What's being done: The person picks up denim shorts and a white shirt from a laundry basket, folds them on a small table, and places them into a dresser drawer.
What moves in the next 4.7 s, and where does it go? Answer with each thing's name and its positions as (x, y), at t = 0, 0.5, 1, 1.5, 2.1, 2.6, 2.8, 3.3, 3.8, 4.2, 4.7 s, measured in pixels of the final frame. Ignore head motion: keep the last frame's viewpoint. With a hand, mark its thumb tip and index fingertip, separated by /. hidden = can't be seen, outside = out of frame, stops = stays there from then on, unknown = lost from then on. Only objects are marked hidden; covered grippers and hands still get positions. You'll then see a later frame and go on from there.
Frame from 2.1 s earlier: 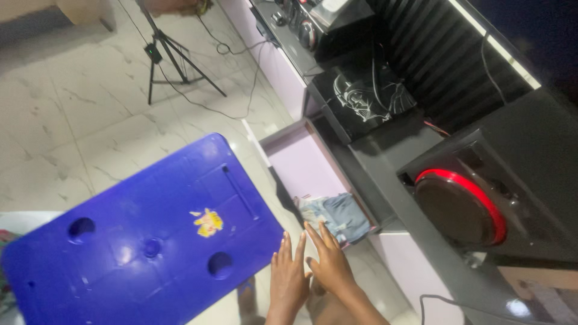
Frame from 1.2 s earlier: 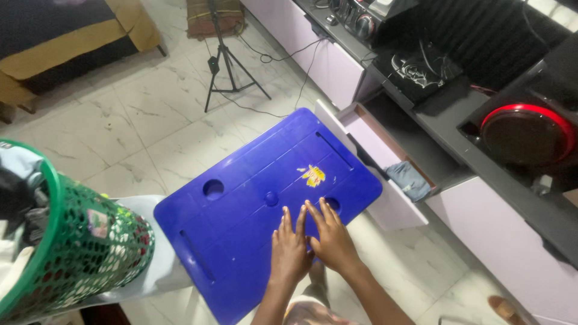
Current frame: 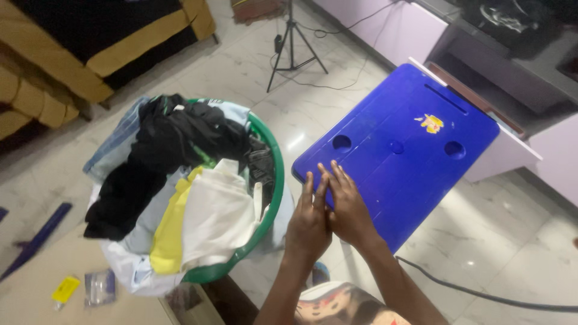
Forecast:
light blue denim shorts: (152, 215) (152, 215) (152, 215) (162, 169) (98, 152) (117, 184) (117, 188) (196, 257) (306, 271) (339, 210) (376, 168)
left hand: (324, 209)/(324, 175) (261, 204)/(265, 167) (161, 179)/(154, 159) (169, 181)/(155, 183) (75, 145)/(86, 143) (107, 197)/(125, 158) (106, 208)/(127, 158) (204, 290)/(201, 208) (271, 249)/(282, 250) (309, 210)/(319, 212) (364, 181)/(369, 178)
right hand: (322, 201)/(321, 165) (261, 184)/(247, 148) (171, 192)/(178, 156) (188, 179)/(195, 176) (143, 194)/(180, 169) (119, 203)/(147, 182) (120, 209)/(159, 186) (246, 274)/(227, 241) (357, 284)/(379, 281) (375, 223)/(394, 211) (401, 172)/(393, 148)

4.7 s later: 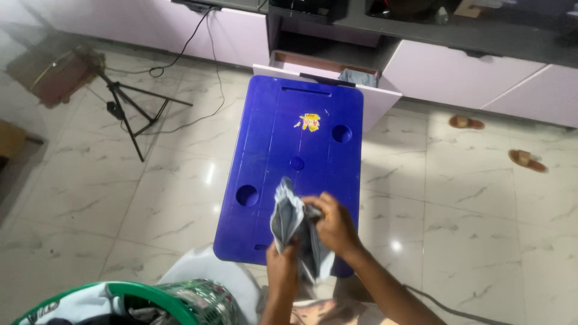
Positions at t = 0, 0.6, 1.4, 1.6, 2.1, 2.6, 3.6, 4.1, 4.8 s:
light blue denim shorts: (298, 230) (303, 172) (291, 166) (295, 165) (309, 170) (300, 165) (337, 151) (311, 162) (307, 190)
left hand: (297, 242)/(299, 232) (298, 210)/(301, 212) (292, 185)/(289, 185) (306, 191)/(295, 172) (305, 186)/(296, 174) (320, 157)/(306, 157) (301, 200)/(275, 206) (293, 168)/(299, 163) (280, 193)/(279, 184)
right hand: (323, 220)/(300, 201) (340, 198)/(322, 192) (304, 201)/(305, 181) (305, 193)/(306, 179) (313, 179)/(316, 180) (328, 181)/(323, 171) (336, 166)/(327, 161) (346, 174)/(337, 166) (339, 164)/(330, 158)

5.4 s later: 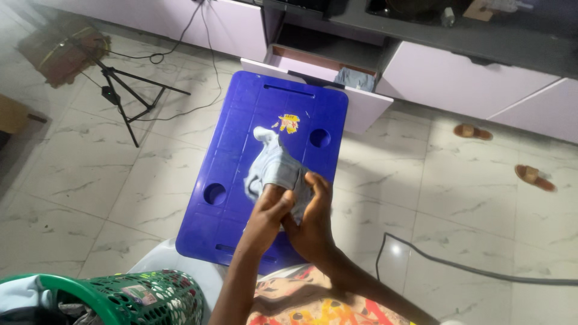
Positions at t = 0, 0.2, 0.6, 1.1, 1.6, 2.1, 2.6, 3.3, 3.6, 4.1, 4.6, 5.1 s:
light blue denim shorts: (275, 173) (269, 181) (271, 193) (283, 150) (279, 196) (279, 177) (294, 195) (264, 198) (265, 206) (267, 198) (271, 195) (271, 195)
left hand: (286, 196)/(290, 182) (312, 216)/(303, 189) (233, 233)/(228, 230) (227, 188)/(221, 181) (242, 228)/(235, 235) (217, 195)/(220, 193) (247, 231)/(246, 231) (235, 229)/(247, 229) (254, 226)/(255, 234) (257, 219)/(261, 227) (261, 215)/(265, 223) (261, 215)/(266, 224)
right hand: (286, 208)/(310, 174) (293, 189)/(306, 164) (344, 166)/(342, 160) (357, 135)/(345, 125) (337, 201)/(352, 188) (332, 152)/(335, 143) (340, 181)/(344, 174) (250, 240)/(244, 215) (288, 150)/(293, 152) (311, 97)/(315, 98) (309, 97)/(312, 100) (305, 93)/(310, 93)

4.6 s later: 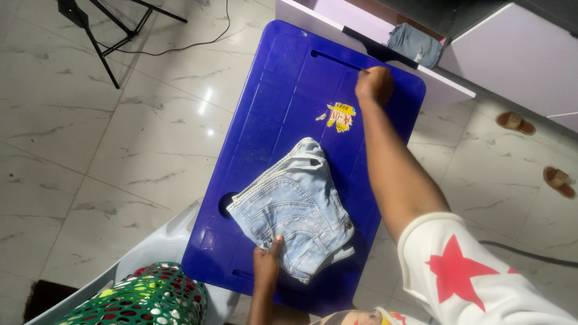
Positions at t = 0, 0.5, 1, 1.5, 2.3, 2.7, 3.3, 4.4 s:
light blue denim shorts: (294, 209) (294, 210) (292, 212) (290, 215) (292, 226) (300, 230) (293, 232) (312, 214)
left hand: (280, 237)/(284, 246) (281, 239)/(285, 248) (278, 239)/(284, 247) (276, 240)/(282, 248) (266, 238)/(273, 249) (264, 241)/(267, 242) (256, 238)/(248, 240) (326, 264)/(328, 244)
right hand: (364, 71)/(365, 75) (364, 71)/(370, 70) (315, 57)/(325, 66) (294, 56)/(293, 57) (311, 183)/(314, 163) (343, 179)/(338, 168) (334, 189)/(360, 169) (330, 267)/(327, 241)

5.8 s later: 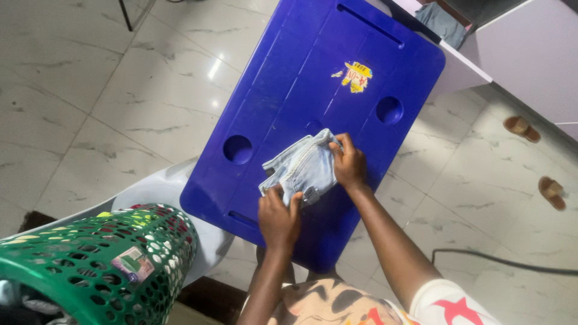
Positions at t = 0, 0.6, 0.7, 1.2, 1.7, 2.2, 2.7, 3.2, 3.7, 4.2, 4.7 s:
light blue denim shorts: (303, 169) (307, 180) (305, 180) (333, 178) (373, 219) (484, 168) (513, 61) outside outside (451, 18) (431, 41)
left hand: (298, 195)/(280, 193) (285, 190)/(264, 189) (285, 189)/(264, 191) (295, 182)/(301, 201) (310, 197)/(330, 180) (429, 171)/(419, 149) (482, 64)/(454, 47) (553, 20)/outside outside/(511, 9) (467, 35)/(440, 53) (440, 60)/(422, 79)
right hand: (333, 144)/(336, 144) (330, 151)/(340, 141) (323, 170)/(329, 151) (324, 216)/(322, 191) (423, 248)/(417, 217) (546, 163)/(530, 143) (553, 76)/(544, 37) outside outside outside/(429, 1) (429, 30)/(410, 27)

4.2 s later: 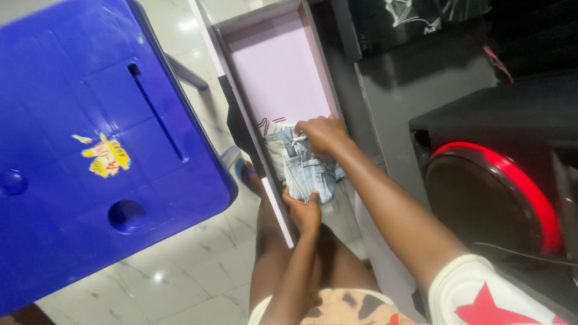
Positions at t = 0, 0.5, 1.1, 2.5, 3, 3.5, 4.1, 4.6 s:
light blue denim shorts: (305, 165) (301, 167) (292, 167) (302, 153) (312, 178) stops
left hand: (316, 193)/(287, 187) (306, 190)/(283, 192) (299, 193)/(276, 193) (304, 193)/(290, 177) (328, 216)/(317, 188) (306, 272)/(287, 233) outside/(73, 317) outside
right hand: (316, 145)/(299, 131) (302, 157)/(290, 138) (289, 156)/(279, 137) (303, 186)/(292, 143) (304, 200)/(306, 166) (312, 238)/(322, 195) outside/(57, 300) outside

